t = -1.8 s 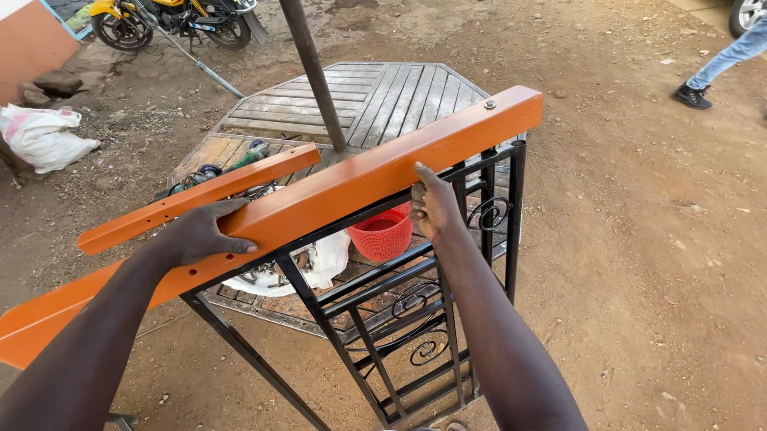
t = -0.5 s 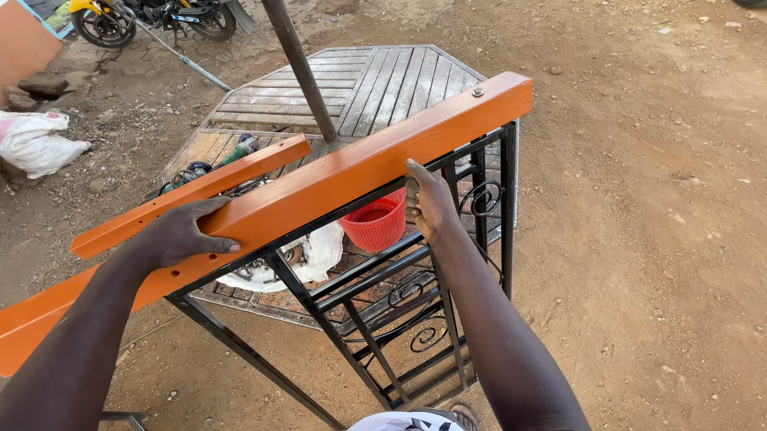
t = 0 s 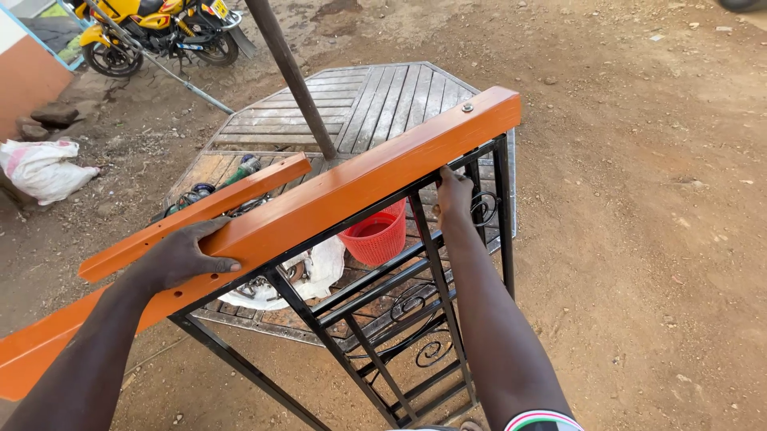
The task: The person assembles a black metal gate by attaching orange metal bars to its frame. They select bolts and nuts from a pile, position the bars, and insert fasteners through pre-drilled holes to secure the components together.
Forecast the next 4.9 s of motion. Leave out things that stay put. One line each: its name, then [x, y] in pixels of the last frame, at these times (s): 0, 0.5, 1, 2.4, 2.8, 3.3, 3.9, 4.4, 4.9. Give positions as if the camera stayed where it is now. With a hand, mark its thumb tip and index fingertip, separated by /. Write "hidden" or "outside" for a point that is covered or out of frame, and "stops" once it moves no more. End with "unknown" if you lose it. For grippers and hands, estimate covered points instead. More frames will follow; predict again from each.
long orange bar: [314, 210] [308, 210] [317, 216] [359, 230] [348, 232] [389, 242] [436, 224] [452, 220] [446, 207]
black metal gate frame: [383, 329] [381, 337] [385, 341] [401, 333] [399, 337] [427, 338] [463, 312] [496, 296] [497, 289]
left hand: [238, 267]/[228, 218] [240, 269]/[225, 218] [240, 278]/[227, 226] [244, 273]/[235, 250] [250, 275]/[231, 280] [465, 216]/[454, 157] [535, 175]/[533, 124] [536, 179]/[533, 125] [528, 164]/[516, 116]
right hand: [446, 167]/[444, 173] [434, 192]/[447, 183] [445, 193]/[458, 184] [472, 208]/[479, 214] [471, 206]/[483, 221] [476, 218]/[486, 203] [482, 219]/[485, 204] [507, 239]/[502, 227] [505, 309]/[508, 301]

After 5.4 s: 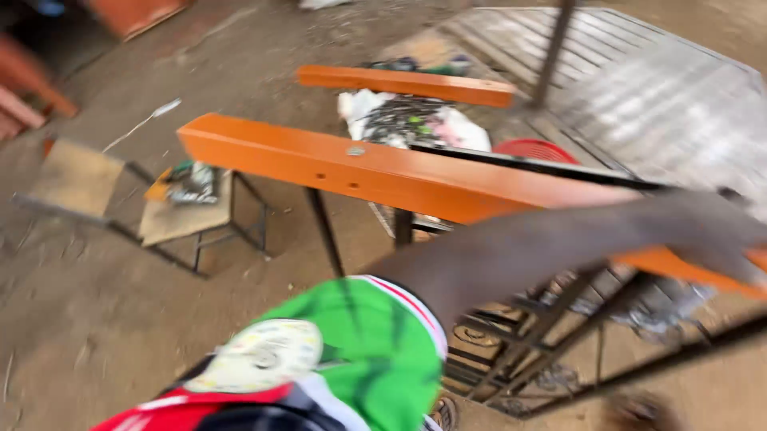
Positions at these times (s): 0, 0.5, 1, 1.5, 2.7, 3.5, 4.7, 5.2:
long orange bar: [485, 192] [487, 210] [488, 231] [497, 251] [632, 339] [638, 328] [597, 315] [612, 309]
black metal gate frame: [515, 347] [505, 369] [494, 393] [480, 408] outside outside outside outside
handful of small metal nuts: hidden hidden [631, 394] [658, 376] [690, 365] [714, 370] [736, 391] [741, 384]
right hand: [562, 349]/[558, 348] [656, 379]/[660, 380] [652, 374]/[655, 372] [668, 363]/[682, 359] [728, 356]/[728, 343] [761, 360]/[729, 368] outside/[761, 368] outside/[766, 372]

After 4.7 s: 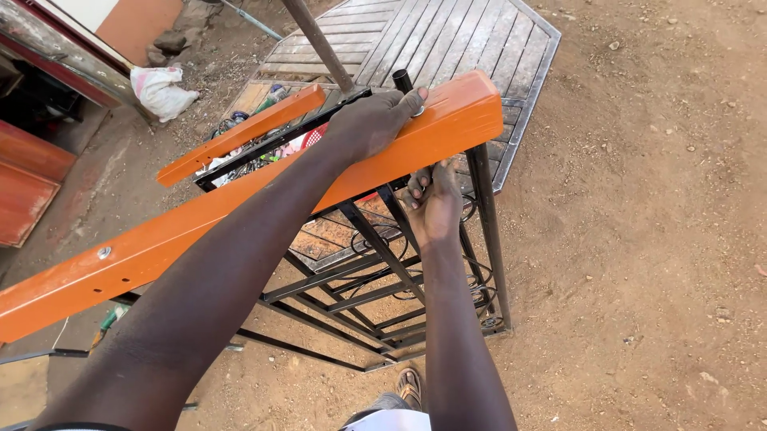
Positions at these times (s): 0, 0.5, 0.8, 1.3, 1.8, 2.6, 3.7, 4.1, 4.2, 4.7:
long orange bar: [246, 198] [255, 187] [253, 189] [244, 191] [243, 193] [237, 207] [247, 214] [185, 225] [177, 227] [138, 286]
black metal gate frame: [342, 287] [342, 276] [339, 270] [335, 272] [331, 276] [333, 284] [282, 297] [200, 316] [191, 318] [164, 383]
handful of small metal nuts: [429, 186] [425, 179] [431, 171] [428, 179] [432, 185] [434, 190] [415, 347] [305, 364] [293, 383] [204, 402]
left hand: [415, 85]/[410, 118] [422, 83]/[402, 122] [422, 84]/[398, 122] [415, 78]/[413, 115] [419, 79]/[414, 118] [429, 90]/[427, 129] [112, 227]/[135, 239] [91, 228]/[134, 256] [89, 232]/[127, 257] [58, 284]/[116, 287]
right hand: [446, 160]/[429, 160] [435, 159]/[432, 161] [434, 160]/[434, 165] [442, 159]/[429, 157] [442, 162]/[433, 161] [446, 167]/[436, 171] [414, 337]/[409, 325] [309, 347]/[304, 338] [294, 367]/[292, 355] [201, 389]/[211, 371]

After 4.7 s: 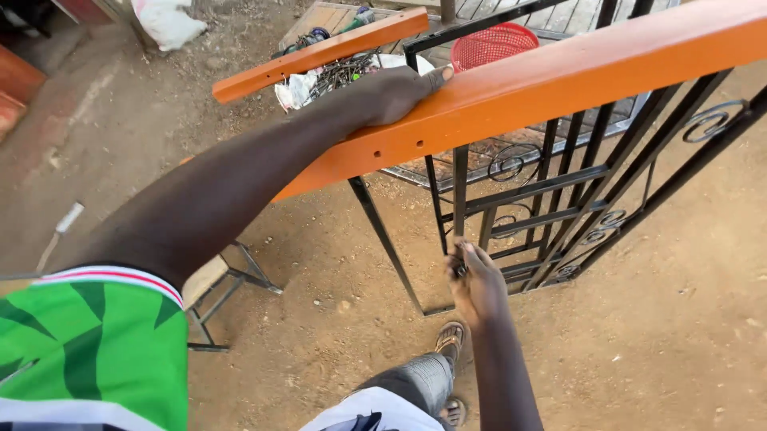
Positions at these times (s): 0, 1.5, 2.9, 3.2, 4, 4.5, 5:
long orange bar: [563, 78] [547, 70] [539, 69] [540, 61] [531, 54] stops
black metal gate frame: [533, 206] [529, 196] [518, 188] [517, 180] [516, 177] stops
handful of small metal nuts: [460, 269] [402, 167] [398, 164] [402, 156] [396, 159] [400, 153] [393, 154]
left hand: [455, 69]/[429, 115] [445, 57]/[421, 102] [443, 56]/[414, 100] [440, 52]/[412, 103] [434, 45]/[411, 93] [437, 39]/[410, 88] [433, 44]/[410, 89]
right hand: [468, 253]/[458, 241] [409, 147]/[411, 142] [415, 142]/[407, 145] [424, 133]/[402, 152] [421, 136]/[401, 142] [406, 136]/[408, 134] [411, 133]/[402, 124]

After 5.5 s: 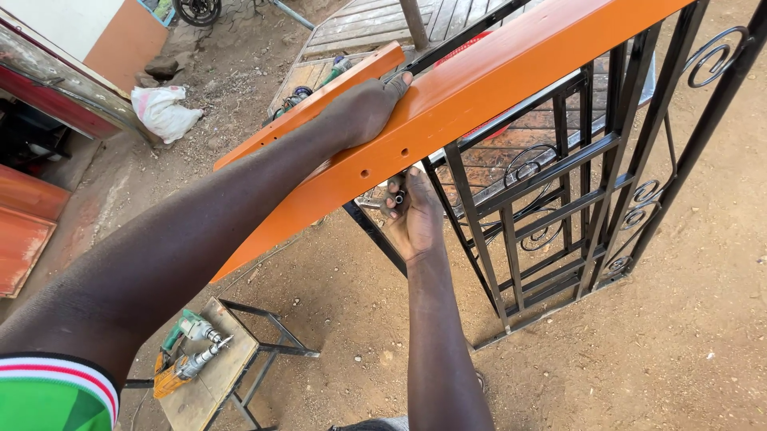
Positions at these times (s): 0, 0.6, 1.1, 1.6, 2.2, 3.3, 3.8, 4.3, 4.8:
long orange bar: [525, 53] [522, 56] [522, 54] [518, 55] [518, 55] [514, 57] [506, 56] [502, 60] [501, 64]
black metal gate frame: [549, 192] [549, 190] [549, 186] [548, 184] [549, 183] [547, 178] [539, 174] stops
left hand: [411, 70]/[396, 118] [413, 72]/[391, 120] [411, 69]/[391, 119] [409, 67]/[398, 118] [408, 69]/[398, 114] [408, 66]/[398, 113] [404, 66]/[393, 114] [402, 63]/[391, 109] [402, 66]/[398, 96]
right hand: [410, 170]/[401, 165] [408, 174]/[407, 175] [411, 167]/[401, 163] [403, 171]/[405, 167] [403, 175]/[411, 167] [403, 172]/[414, 160] [414, 173]/[419, 174] [406, 166]/[407, 165] [402, 168]/[407, 165]

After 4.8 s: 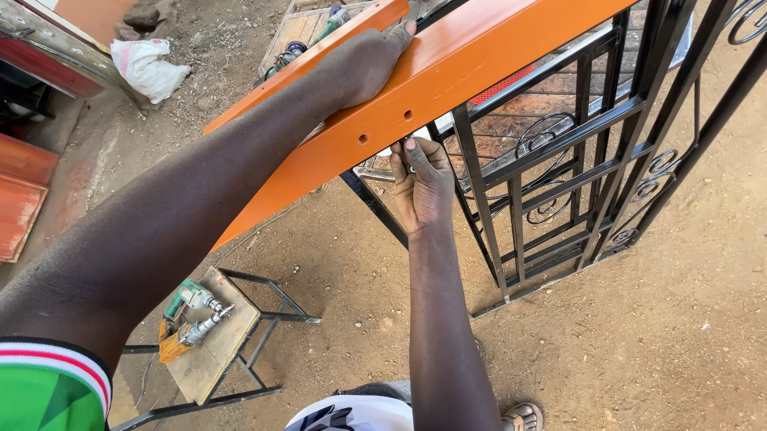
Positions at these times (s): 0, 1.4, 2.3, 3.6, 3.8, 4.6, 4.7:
long orange bar: [530, 22] [521, 35] [532, 39] [534, 34] [534, 22] [531, 20] [529, 15]
left hand: [411, 23]/[405, 59] [409, 22]/[407, 74] [416, 27]/[413, 80] [418, 21]/[401, 82] [414, 19]/[390, 75] [415, 22]/[397, 74] [415, 20]/[403, 73]
right hand: [408, 145]/[414, 142] [414, 141]/[409, 137] [425, 133]/[407, 133] [418, 134]/[408, 156] [412, 137]/[407, 146] [420, 129]/[405, 148] [423, 128]/[405, 156]

